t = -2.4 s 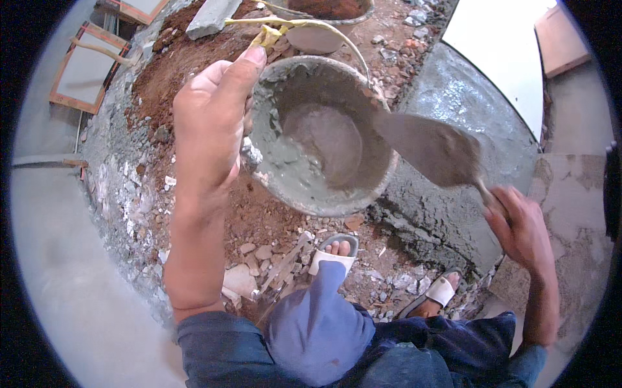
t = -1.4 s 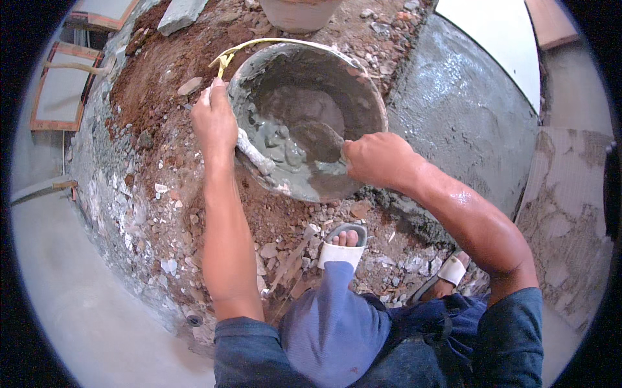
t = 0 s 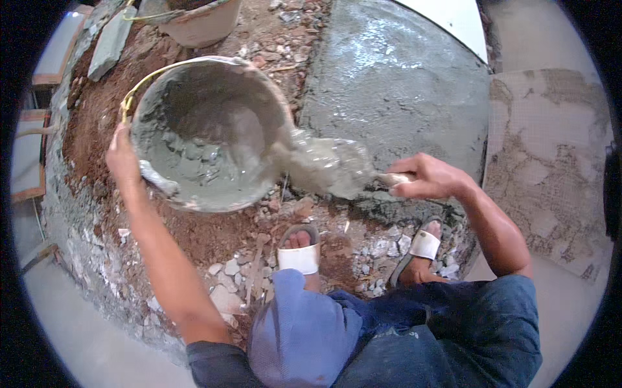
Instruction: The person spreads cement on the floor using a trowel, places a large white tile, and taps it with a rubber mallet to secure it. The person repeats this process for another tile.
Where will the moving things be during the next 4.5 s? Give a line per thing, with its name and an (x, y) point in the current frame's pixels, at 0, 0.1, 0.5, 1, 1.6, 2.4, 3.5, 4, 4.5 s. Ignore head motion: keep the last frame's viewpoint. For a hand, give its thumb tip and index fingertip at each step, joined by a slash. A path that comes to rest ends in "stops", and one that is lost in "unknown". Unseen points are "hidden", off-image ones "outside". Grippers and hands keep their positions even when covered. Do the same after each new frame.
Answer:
cement bucket with yellow handle: (211, 134) (209, 134) (193, 138) (188, 148) (174, 161) (176, 166) (167, 178) (190, 169) (188, 162)
trowel with wooden handle: (340, 168) (352, 162) (408, 132) (404, 143) (451, 83) (385, 49) (440, 54) (386, 18) (363, 128)
left hand: (122, 124)/(127, 121) (122, 125)/(124, 124) (114, 128)/(115, 133) (112, 133)/(111, 139) (109, 143)/(107, 147) (109, 149)/(110, 151) (105, 155)/(105, 160) (111, 151)/(111, 154) (110, 144)/(109, 148)
right hand: (394, 193)/(388, 182) (408, 187)/(406, 178) (436, 167)/(438, 151) (437, 171)/(441, 159) (459, 98)/(460, 111) (400, 64)/(408, 71) (445, 56)/(440, 70) (400, 23)/(403, 35) (395, 129)/(406, 133)

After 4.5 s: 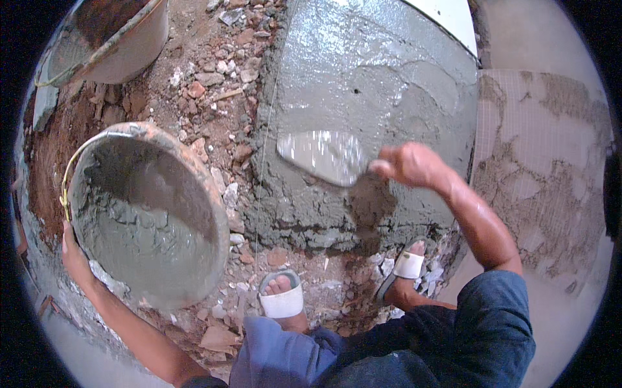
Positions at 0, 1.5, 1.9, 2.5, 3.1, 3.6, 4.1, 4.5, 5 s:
cement bucket with yellow handle: (148, 215) (129, 199) (128, 203) (122, 206) (123, 211) (132, 217) (142, 208) (151, 199) (149, 208)
trowel with wooden handle: (335, 161) (445, 212) (384, 154) (451, 175) (461, 135) (391, 88) (358, 143) (429, 128) (417, 138)
left hand: (65, 225)/(67, 223) (61, 202)/(67, 206) (59, 204)/(62, 204) (59, 205)/(61, 209) (59, 215)/(62, 215) (65, 222)/(66, 219) (70, 215)/(71, 211) (77, 204)/(81, 198) (76, 200)/(87, 199)
right hand: (375, 163)/(388, 162) (441, 218)/(431, 219) (397, 184)/(400, 177) (449, 186)/(439, 189) (462, 141)/(453, 147) (404, 114)/(406, 115) (374, 169)/(369, 181) (406, 196)/(418, 191) (412, 194)/(425, 189)

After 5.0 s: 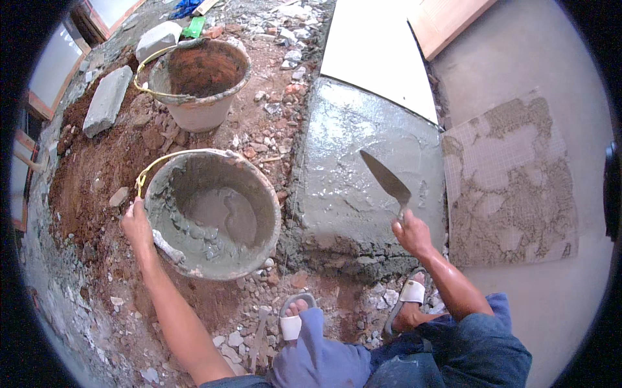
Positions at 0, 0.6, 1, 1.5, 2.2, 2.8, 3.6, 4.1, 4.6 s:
cement bucket with yellow handle: (212, 215) (213, 215) (202, 200) stops
trowel with wooden handle: (393, 184) (269, 178) (244, 237) hidden hidden hidden hidden hidden hidden
left hand: (137, 196)/(142, 203) (137, 195)/(143, 205) (130, 167)/(122, 168) (264, 118)/(245, 119) (260, 133)/(243, 128) (258, 132)/(239, 128) (245, 131)/(223, 129) (239, 133)/(217, 132) (247, 127)/(232, 126)
right hand: (396, 223)/(405, 219) (323, 210)/(326, 197) (264, 264)/(270, 258) (384, 126)/(386, 127) (322, 77)/(325, 77) (368, 93)/(373, 92) (426, 120)/(430, 120) (445, 119)/(447, 120) (455, 292)/(458, 294)

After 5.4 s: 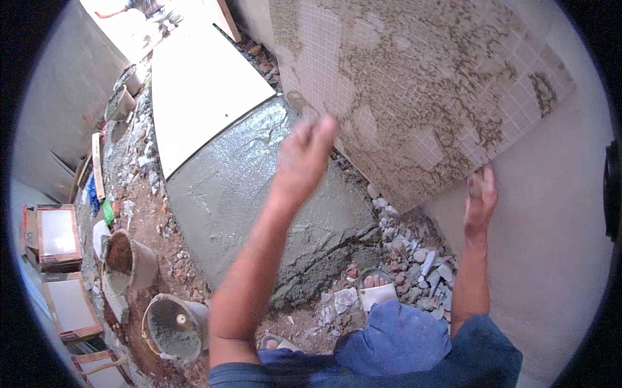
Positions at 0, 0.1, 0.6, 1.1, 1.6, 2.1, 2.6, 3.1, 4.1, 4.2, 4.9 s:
large white tile: (413, 87) (411, 86) (286, 167) (249, 215) (251, 217) (256, 212) (256, 211) (251, 211) (266, 211) (264, 209) (259, 195)
left hand: (330, 122)/(326, 129) (330, 55)/(325, 80) (246, 52)/(261, 110) (147, 256)/(156, 256) (172, 311)/(181, 312) (196, 291)/(214, 295) (196, 275)/(212, 284) (190, 272)/(206, 279) (199, 271)/(204, 284) (193, 267)/(193, 278) (254, 196)/(228, 186)
right hand: (478, 179)/(481, 158) (468, 163)/(473, 142) (397, 234)/(393, 211) (351, 162)/(358, 168) (352, 159)/(357, 169) (367, 155)/(372, 160) (365, 147)/(374, 152) (358, 142)/(366, 150) (336, 156)/(349, 164) (335, 149)/(348, 156) (262, 163)/(270, 139)

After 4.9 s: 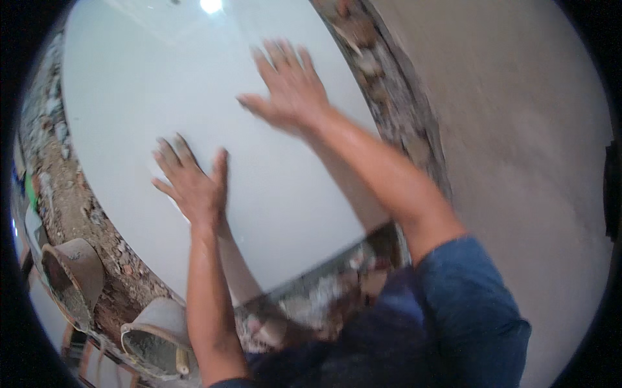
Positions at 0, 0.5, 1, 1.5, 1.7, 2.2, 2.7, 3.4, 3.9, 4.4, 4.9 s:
rubber mallet: hidden hidden hidden (184, 335) (194, 348) (218, 375) outside (207, 217) (192, 227) (175, 229) (201, 226)
left hand: (222, 152)/(174, 136) (182, 177)/(157, 151) (246, 378)/(238, 368) (240, 355)/(241, 351) (184, 326)/(191, 320) (207, 383)/(211, 378) outside/(150, 386) (232, 257)/(187, 243) (233, 258)/(189, 243) (233, 259)/(187, 245) (234, 252)/(186, 238)
right hand: (243, 95)/(260, 48) (449, 236)/(448, 227) (445, 204)/(441, 189) (301, 286)/(299, 255) (301, 283)/(304, 252) (268, 341)/(255, 330) outside (262, 214)/(261, 196) (238, 234)/(242, 219) (231, 233)/(242, 223) (267, 242)/(267, 226)

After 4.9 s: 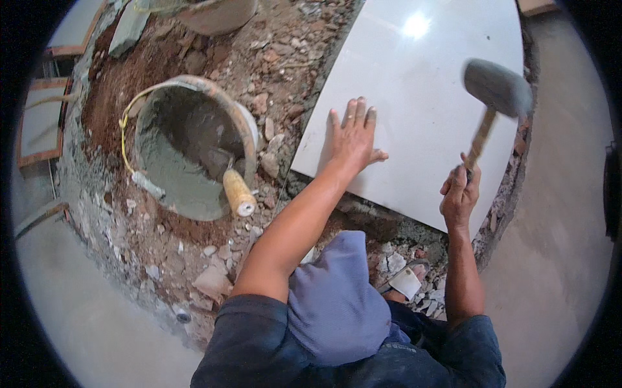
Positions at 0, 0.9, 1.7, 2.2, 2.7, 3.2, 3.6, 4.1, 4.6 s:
rubber mallet: (486, 121) (468, 108) (477, 53) (466, 30) (462, 55) (531, 151) (514, 116) (506, 123) (526, 137)
left hand: (386, 156)/(371, 108) (415, 126)/(410, 76) (436, 107)/(417, 63) (438, 104)/(416, 64) (428, 105)/(412, 59) (461, 148)/(459, 107) (464, 153)/(460, 111) (465, 150)/(462, 110) (396, 143)/(367, 97)
right hand: (454, 168)/(451, 163) (466, 147)/(465, 152) (465, 85)/(465, 95) (455, 63)/(456, 78) (460, 92)/(463, 107) (505, 176)/(503, 177) (496, 149)/(495, 156) (492, 152)/(491, 159) (501, 183)/(499, 178)

